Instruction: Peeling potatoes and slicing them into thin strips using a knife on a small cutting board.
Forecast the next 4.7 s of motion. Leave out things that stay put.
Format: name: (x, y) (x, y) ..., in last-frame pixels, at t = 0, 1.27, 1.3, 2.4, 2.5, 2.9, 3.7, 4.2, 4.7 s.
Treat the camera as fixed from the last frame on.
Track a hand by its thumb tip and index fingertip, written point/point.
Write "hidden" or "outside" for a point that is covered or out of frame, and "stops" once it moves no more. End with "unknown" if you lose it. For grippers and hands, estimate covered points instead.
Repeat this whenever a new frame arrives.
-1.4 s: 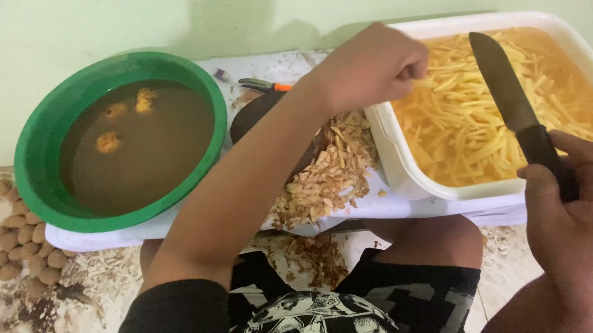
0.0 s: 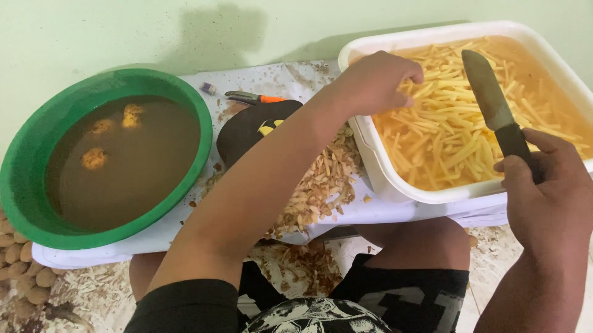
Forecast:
large black-handled knife: (498, 116) (355, 175) (351, 175) (286, 178) (283, 177) (296, 181) (285, 170) (286, 168) (276, 173)
yellow potato slice: hidden (260, 137) (258, 139) (258, 161) (257, 153) (251, 153) (250, 152) (259, 161) (253, 160)
left hand: (404, 104)/(415, 83) (252, 134)/(259, 130) (251, 134)/(258, 129) (236, 168)/(229, 155) (237, 169)/(230, 160) (235, 173)/(226, 163) (246, 169)/(236, 173) (253, 176)/(244, 157) (254, 173)/(243, 155)
right hand: (515, 167)/(531, 137) (380, 223)/(389, 190) (376, 224)/(384, 191) (311, 216)/(305, 182) (309, 214)/(301, 182) (320, 223)/(315, 192) (310, 204)/(305, 175) (314, 204)/(305, 176) (300, 214)/(295, 184)

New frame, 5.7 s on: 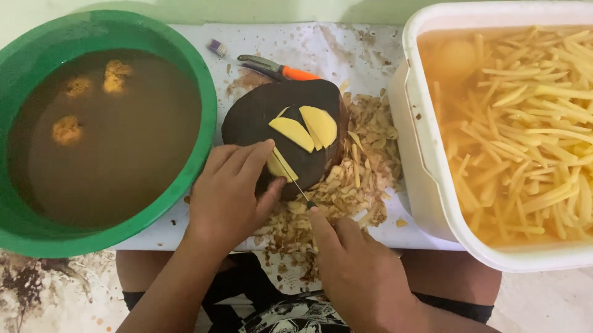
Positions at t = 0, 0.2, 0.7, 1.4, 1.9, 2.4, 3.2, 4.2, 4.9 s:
large black-handled knife: (299, 188) (299, 189) (298, 190) (287, 168) (288, 178) (287, 172) (299, 172) (285, 156) (290, 181)
left hand: (276, 180)/(269, 141) (276, 180)/(269, 142) (278, 181)/(271, 142) (277, 184)/(268, 157) (274, 182)/(264, 157) (272, 181)/(264, 158) (271, 183)/(268, 159) (274, 181)/(270, 161) (270, 189)/(259, 168)
right hand: (326, 252)/(318, 209) (325, 250)/(318, 209) (329, 254)/(318, 208) (315, 228)/(305, 185) (317, 241)/(313, 197) (314, 233)/(306, 191) (326, 222)/(322, 186) (316, 199)/(308, 163) (319, 235)/(314, 193)

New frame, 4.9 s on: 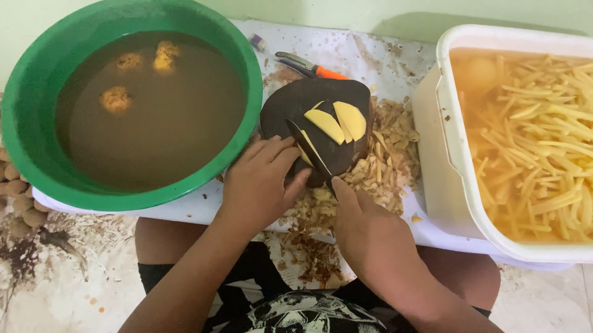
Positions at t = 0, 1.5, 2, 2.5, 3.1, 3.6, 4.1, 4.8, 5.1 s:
large black-handled knife: (321, 166) (341, 167) (317, 174) (355, 159) (355, 172) (333, 173) (423, 175) (570, 161) (465, 180)
yellow potato slice: (309, 150) (308, 148) (310, 146) (309, 147) (309, 147) (306, 140) (401, 117) hidden hidden
yellow potato slice: (325, 125) (325, 125) (325, 125) (325, 125) (325, 125) (325, 125) (325, 125) (335, 128) (332, 141)
left hand: (302, 171)/(295, 151) (299, 173)/(295, 155) (311, 185)/(306, 142) (307, 173)/(300, 164) (301, 174)/(301, 159) (298, 173)/(300, 155) (311, 165)/(314, 149) (320, 130)/(325, 118) (314, 133)/(321, 132)
right hand: (343, 218)/(342, 180) (359, 208)/(362, 178) (340, 217)/(331, 185) (379, 193)/(376, 169) (380, 210)/(376, 184) (357, 209)/(350, 186) (440, 246)/(445, 196) (589, 226)/outside (488, 250)/(505, 212)

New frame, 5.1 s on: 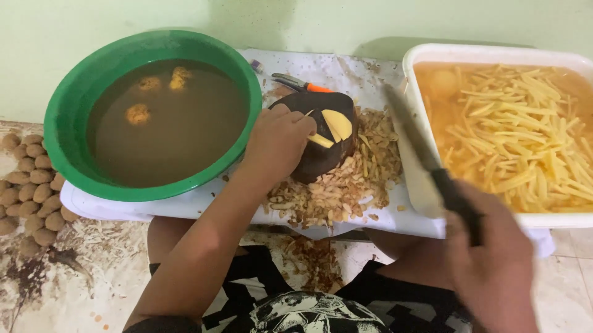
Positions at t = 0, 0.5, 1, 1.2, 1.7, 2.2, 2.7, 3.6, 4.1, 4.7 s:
large black-handled knife: (430, 165) (337, 168) (331, 168) (329, 169) (326, 170) (321, 164) (320, 154) (316, 159) (323, 167) (323, 162)
left hand: (304, 134)/(310, 132) (306, 156)/(301, 145) (310, 160)/(303, 142) (311, 161)/(304, 141) (308, 164)/(303, 138) (309, 162)/(307, 136) (306, 158)/(302, 141) (301, 156)/(302, 139) (300, 154)/(297, 145) (299, 156)/(297, 144)
right hand: (454, 222)/(463, 188) (355, 209)/(355, 179) (349, 215)/(348, 181) (345, 219)/(345, 180) (344, 221)/(341, 185) (341, 214)/(334, 174) (338, 202)/(337, 166) (332, 210)/(334, 173) (336, 214)/(340, 180) (340, 210)/(343, 176)

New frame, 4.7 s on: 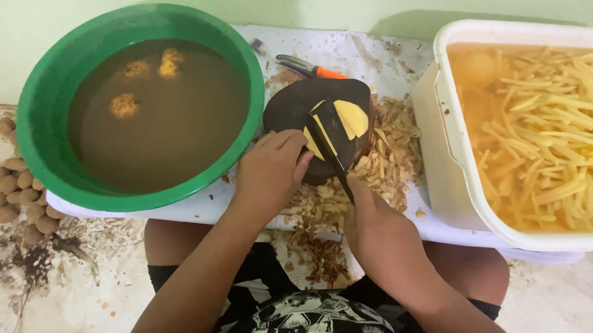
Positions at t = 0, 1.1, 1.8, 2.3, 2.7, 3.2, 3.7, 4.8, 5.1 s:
large black-handled knife: (334, 162) (323, 152) (356, 152) (346, 154) (344, 147) (346, 151) (343, 144) (338, 152) (336, 150)
left hand: (306, 156)/(304, 143) (306, 154)/(305, 144) (315, 158)/(324, 134) (315, 158)/(325, 134) (315, 155)/(328, 133) (314, 157)/(328, 131) (309, 158)/(314, 138) stops
right hand: (352, 216)/(355, 178) (342, 195)/(341, 159) (381, 210)/(378, 170) (361, 203)/(366, 166) (359, 197)/(356, 156) (364, 197)/(366, 166) (360, 188)/(357, 153) (362, 195)/(355, 161) (363, 194)/(356, 161)

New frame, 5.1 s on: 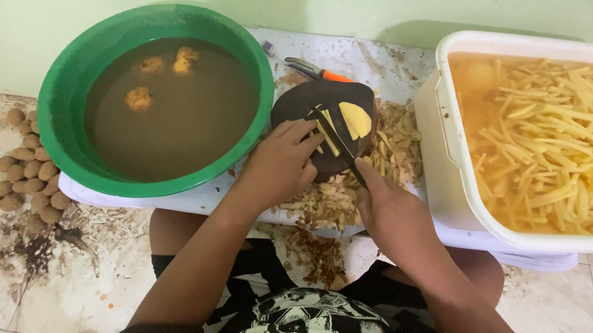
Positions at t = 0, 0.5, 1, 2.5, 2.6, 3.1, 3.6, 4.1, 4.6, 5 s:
large black-handled knife: (343, 151) (344, 150) (332, 152) (372, 152) (369, 154) (356, 164) stops
yellow potato slice: (325, 133) (327, 132) (331, 133) (335, 141) (332, 135) (327, 138) (331, 146) (328, 136) (333, 138) (336, 134)
left hand: (310, 160)/(323, 135) (310, 158)/(324, 133) (311, 158)/(321, 135) (323, 135)/(326, 136) (314, 143)/(320, 142) (318, 146)/(326, 130) (315, 148)/(333, 140) (315, 146)/(336, 135) (323, 146)/(333, 123) (329, 143)/(339, 128)
right hand: (367, 194)/(361, 163) (367, 192)/(359, 163) (359, 208)/(345, 168) (388, 188)/(387, 164) (383, 188)/(382, 165) (376, 190)/(370, 174) (374, 192)/(366, 175) (370, 188)/(362, 171) (371, 194)/(365, 178) (379, 192)/(368, 174)

